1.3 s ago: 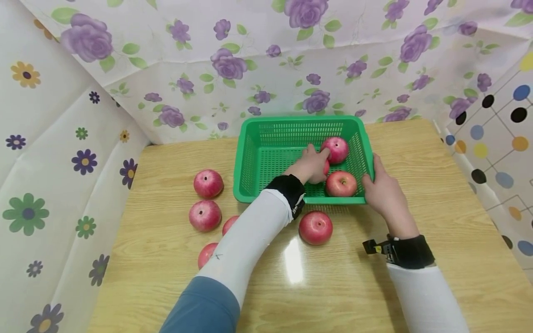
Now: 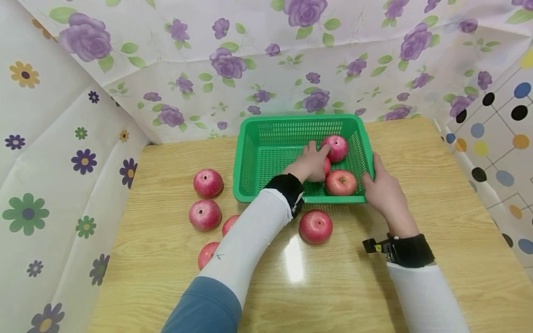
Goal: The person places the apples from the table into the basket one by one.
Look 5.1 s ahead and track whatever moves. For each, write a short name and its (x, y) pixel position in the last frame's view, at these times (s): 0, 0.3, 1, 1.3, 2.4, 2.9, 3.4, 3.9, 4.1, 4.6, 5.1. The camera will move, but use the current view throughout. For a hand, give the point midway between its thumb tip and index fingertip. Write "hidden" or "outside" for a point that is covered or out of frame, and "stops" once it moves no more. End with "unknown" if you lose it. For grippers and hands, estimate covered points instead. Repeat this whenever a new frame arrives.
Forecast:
left hand: (322, 161) (322, 161) (318, 159) (315, 160) (272, 150) (220, 166) (195, 204) (207, 242) (213, 251) (221, 257) (221, 259)

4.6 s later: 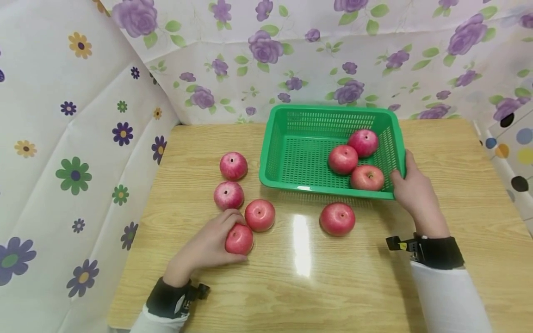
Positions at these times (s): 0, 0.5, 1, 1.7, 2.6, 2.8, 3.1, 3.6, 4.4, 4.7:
red apple: (237, 239) (238, 239) (238, 239) (233, 239) (227, 234) (228, 232) (230, 226) (241, 214) (276, 173) (289, 158)
left hand: (245, 240) (245, 241) (245, 239) (240, 239) (237, 232) (236, 229) (239, 225) (251, 213) (286, 170) (297, 155)

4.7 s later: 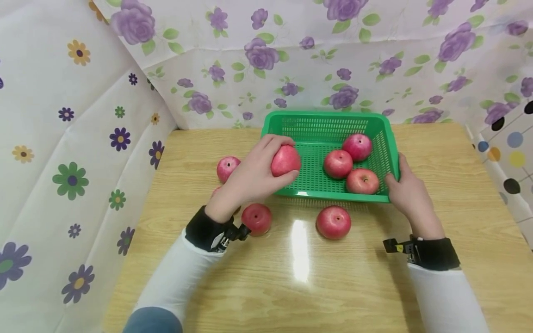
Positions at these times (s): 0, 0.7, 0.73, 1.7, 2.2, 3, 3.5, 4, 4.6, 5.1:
red apple: (284, 162) (303, 143) (304, 142) (316, 133) (321, 141) (323, 146) (324, 149) (325, 149) (321, 146) (321, 146)
left hand: (292, 158) (307, 144) (308, 143) (320, 135) (325, 145) (325, 150) (326, 152) (327, 152) (324, 147) (312, 140)

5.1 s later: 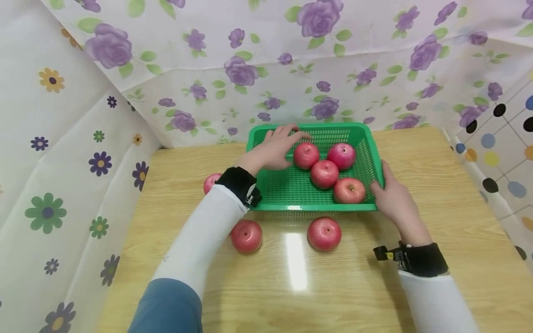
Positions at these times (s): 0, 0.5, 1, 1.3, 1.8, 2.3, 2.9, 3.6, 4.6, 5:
left hand: (296, 151) (264, 147) (237, 165) (235, 169) (239, 170) (246, 172) stops
right hand: (372, 167) (371, 167) (385, 167) (386, 180) (358, 209) (323, 228) (303, 231) stops

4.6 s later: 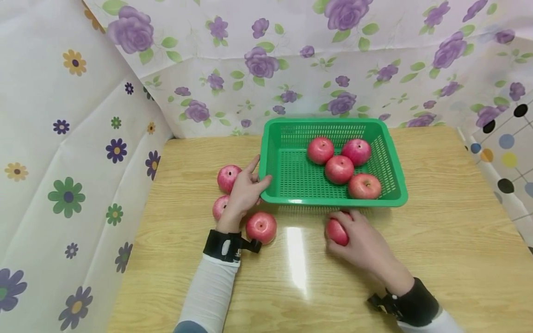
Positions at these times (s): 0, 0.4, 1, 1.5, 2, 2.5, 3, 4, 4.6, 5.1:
red apple: (340, 229) (340, 228) (330, 182) (314, 180) (315, 184) (317, 186) (321, 187) stops
right hand: (324, 228) (324, 227) (314, 179) (298, 177) (299, 184) (301, 185) (305, 185) (325, 171) (385, 154) (389, 165)

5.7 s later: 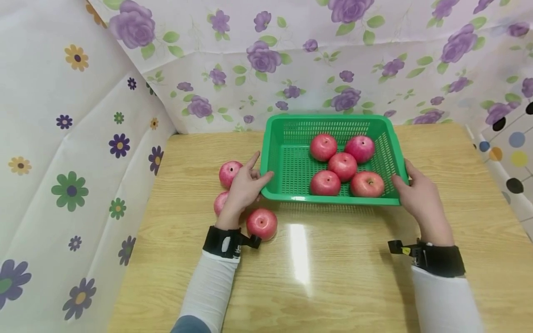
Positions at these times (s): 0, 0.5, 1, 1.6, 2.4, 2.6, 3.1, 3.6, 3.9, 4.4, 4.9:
red apple: (261, 224) (261, 224) (261, 224) (261, 224) (261, 224) (263, 224) (263, 225) (263, 225) (265, 228) (276, 226) (295, 167)
left hand: (263, 161) (254, 163) (248, 175) (253, 198) (268, 221) (269, 222) (272, 224) (272, 225) (273, 228) (287, 226) (305, 168)

